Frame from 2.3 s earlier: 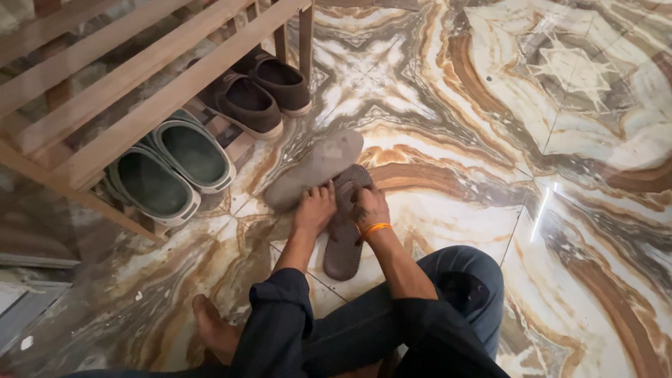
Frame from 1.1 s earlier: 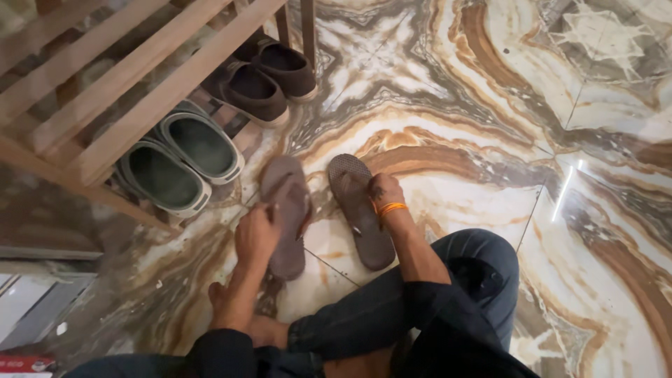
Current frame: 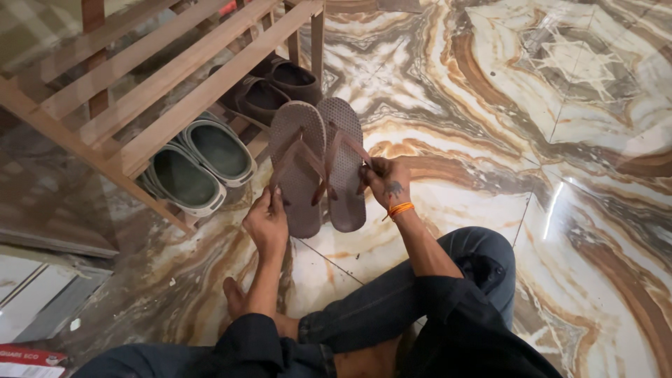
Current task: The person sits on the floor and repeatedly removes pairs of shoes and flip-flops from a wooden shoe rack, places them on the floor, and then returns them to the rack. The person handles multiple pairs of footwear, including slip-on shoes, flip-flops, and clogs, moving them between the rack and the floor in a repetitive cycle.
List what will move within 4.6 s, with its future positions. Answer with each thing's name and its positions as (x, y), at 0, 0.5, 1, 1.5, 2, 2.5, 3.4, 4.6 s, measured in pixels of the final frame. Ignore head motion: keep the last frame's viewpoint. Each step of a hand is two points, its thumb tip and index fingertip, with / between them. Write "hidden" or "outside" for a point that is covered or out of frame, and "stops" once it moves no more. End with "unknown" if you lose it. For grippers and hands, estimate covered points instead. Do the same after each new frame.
brown flip-flop: (298, 168) (295, 173) (298, 172) (285, 165) (292, 187) (280, 170) (286, 209) (284, 212)
brown flip-flop: (343, 165) (341, 166) (341, 164) (359, 159) (312, 172) (341, 156) (328, 211) (336, 206)
left hand: (277, 190)/(270, 183) (278, 194)/(274, 192) (282, 196)/(274, 189) (274, 193)/(271, 190) (286, 204)/(284, 199) (266, 196)/(258, 192) (277, 218)/(272, 219) (272, 227)/(269, 222)
right hand: (365, 169)/(361, 169) (363, 172)/(360, 172) (360, 172)/(358, 171) (380, 171)/(383, 166) (343, 177)/(341, 169) (364, 160)/(361, 159) (346, 206)/(350, 201) (356, 201)/(356, 197)

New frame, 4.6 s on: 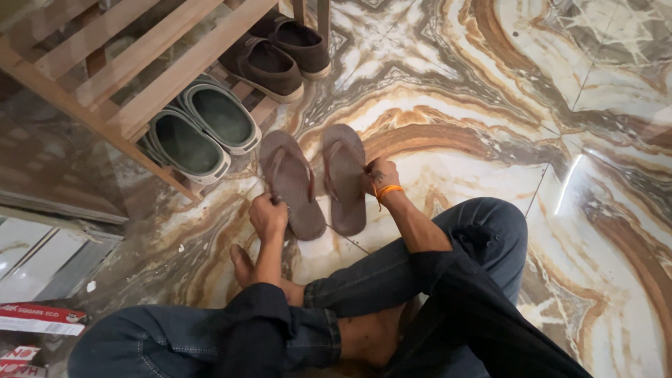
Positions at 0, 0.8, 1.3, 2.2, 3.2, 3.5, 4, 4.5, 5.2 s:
brown flip-flop: (292, 185) (300, 190) (299, 188) (169, 62) (112, 73) stops
brown flip-flop: (344, 180) (340, 176) (337, 176) (235, 29) (170, 29) stops
left hand: (279, 200)/(275, 195) (284, 200)/(282, 201) (288, 200)/(283, 206) (139, 93)/(141, 108) (311, 253)/(307, 247) (312, 254)/(307, 249) (316, 245)/(309, 238) (324, 248)/(321, 259) (336, 246)/(320, 269)
right hand: (365, 174)/(365, 171) (359, 169)/(359, 163) (355, 184)/(359, 179) (266, 29)/(272, 11) (300, 232)/(302, 231) (300, 231)/(303, 231) (301, 221)/(304, 222) (298, 211)/(300, 210) (305, 100)/(288, 71)

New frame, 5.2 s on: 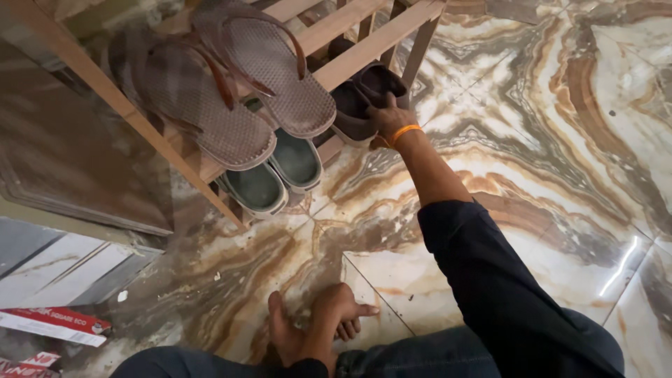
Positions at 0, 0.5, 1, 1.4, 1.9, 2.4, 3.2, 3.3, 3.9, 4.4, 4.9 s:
brown flip-flop: (194, 103) (194, 103) (194, 103) (194, 103) (194, 103) (194, 103) (194, 103) (194, 103) (192, 88) (580, 177) (565, 237)
brown flip-flop: (268, 68) (268, 68) (268, 68) (268, 68) (268, 68) (268, 68) (268, 68) (268, 68) (279, 62) (608, 156) outside
dark brown slip-on shoe: (350, 107) (360, 162) (394, 280) (400, 277) (529, 204) (548, 230) (669, 272) stops
dark brown slip-on shoe: (380, 86) (403, 140) (455, 240) (460, 237) (529, 223) (609, 307) (669, 334) stops
green and grey clog: (253, 186) (253, 186) (253, 186) (251, 179) (257, 178) (323, 180) (599, 206) (646, 257) stops
green and grey clog: (295, 160) (295, 160) (295, 160) (310, 169) (316, 176) (375, 213) (669, 294) outside stops
left hand: (377, 308)/(355, 330) (373, 304)/(355, 329) (343, 234)/(331, 238) (300, 163)/(276, 138) (291, 193)/(286, 169) (321, 200)/(322, 188) (520, 219)/(523, 221) (480, 221)/(483, 222) (278, 80)/(259, 58) (535, 165)/(552, 138) (459, 228)/(455, 219)
right hand: (374, 141)/(363, 109) (399, 203)/(404, 196) (460, 319)/(460, 307) (451, 306)/(454, 303) (517, 232)/(499, 242) (587, 263)/(541, 261) (598, 312)/(549, 301) (565, 291)/(526, 291) (407, 319)/(410, 320) (386, 335)/(389, 321) (382, 329)/(385, 313)

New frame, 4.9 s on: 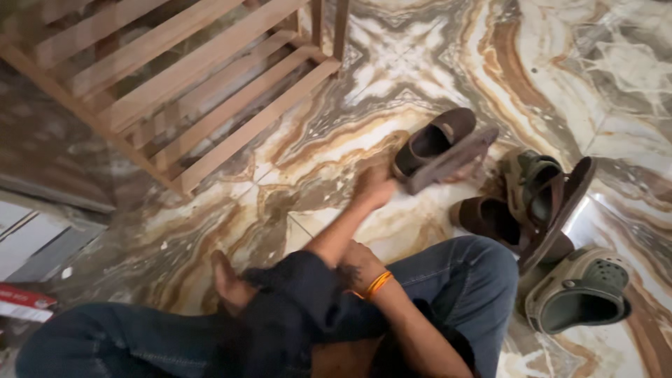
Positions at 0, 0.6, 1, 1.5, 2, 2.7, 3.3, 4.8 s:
brown flip-flop: (452, 160) (433, 149) stops
brown flip-flop: (559, 213) (445, 187) stops
dark brown slip-on shoe: (433, 140) (433, 140) (433, 140) (433, 140) (428, 103) (281, 187) (294, 187) (330, 185)
dark brown slip-on shoe: (504, 228) (504, 228) (504, 228) (504, 228) (504, 228) (504, 228) (504, 228) (529, 191)
left hand: (393, 180)/(391, 173) (306, 269)/(307, 266) (322, 284)/(315, 267) (318, 287)/(315, 268) (319, 289)/(322, 273) (321, 240)/(315, 235) (334, 223)/(323, 221) (269, 254)/(262, 240)
right hand: (323, 267)/(327, 255) (326, 270)/(331, 255) (389, 196)/(399, 189) (441, 125)/(448, 126) (381, 141)/(409, 124) (311, 225)/(331, 222) (388, 196)/(392, 185) (562, 141)/(582, 158)

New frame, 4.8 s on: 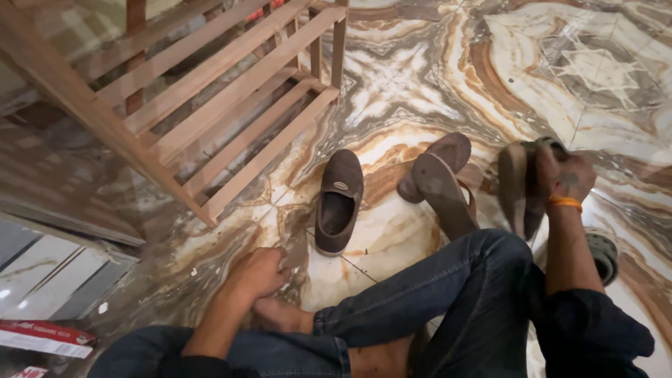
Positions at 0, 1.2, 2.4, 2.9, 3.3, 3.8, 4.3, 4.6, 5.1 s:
dark brown slip-on shoe: (339, 202) (282, 210) (284, 211) (286, 213) (285, 211) (287, 209) (288, 208) (288, 208) (287, 200)
dark brown slip-on shoe: (520, 189) (323, 197) (331, 207) (327, 209) (326, 205) (328, 199) stops
left hand: (289, 273)/(280, 260) (274, 243)/(260, 255) (287, 251)/(278, 250) (296, 252)/(282, 242) (296, 248)/(287, 250) (296, 249)/(293, 247) (303, 245)/(299, 249) (301, 249)/(296, 245) (300, 247)/(294, 230)
right hand: (541, 142)/(561, 155) (306, 234)/(315, 227) (348, 233)/(359, 236) (338, 243)/(349, 246) (342, 228)/(350, 232) (349, 221)/(357, 219) (347, 228)/(353, 228) (349, 230)/(348, 230) (341, 233)/(340, 226)

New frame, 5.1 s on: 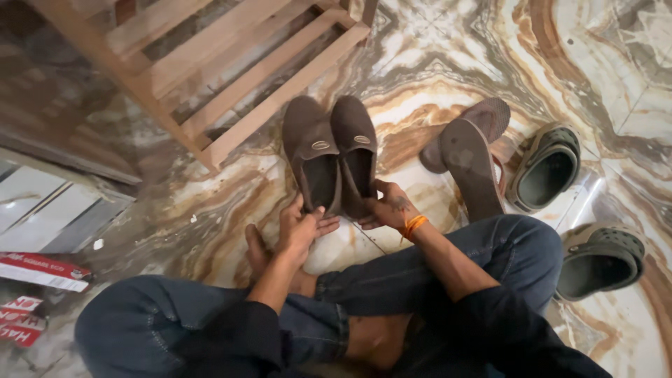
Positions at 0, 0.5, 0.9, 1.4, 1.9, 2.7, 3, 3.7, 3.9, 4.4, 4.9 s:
dark brown slip-on shoe: (312, 155) (302, 140) (299, 140) (295, 141) (281, 137) (215, 117) (205, 117) (207, 112) (211, 112) stops
dark brown slip-on shoe: (356, 156) (353, 131) (350, 128) (348, 128) (333, 120) (251, 86) (242, 84) (245, 80) (245, 80) (245, 80) (249, 75)
left hand: (321, 209)/(316, 189) (318, 205)/(309, 178) (316, 205)/(305, 181) (315, 205)/(303, 181) (308, 196)/(294, 174) (258, 162)/(221, 146) (263, 170)/(211, 148) (266, 179)/(226, 157) (270, 173)/(237, 149) (279, 154)/(269, 144) (282, 105)/(262, 105)
right hand: (367, 199)/(365, 191) (370, 191)/(373, 164) (370, 189)/(377, 163) (368, 188)/(375, 161) (357, 176)/(358, 149) (283, 139)/(287, 104) (273, 147)/(270, 112) (349, 231)/(345, 218) (378, 241)/(375, 221) (383, 243)/(382, 226) (383, 247)/(381, 230)

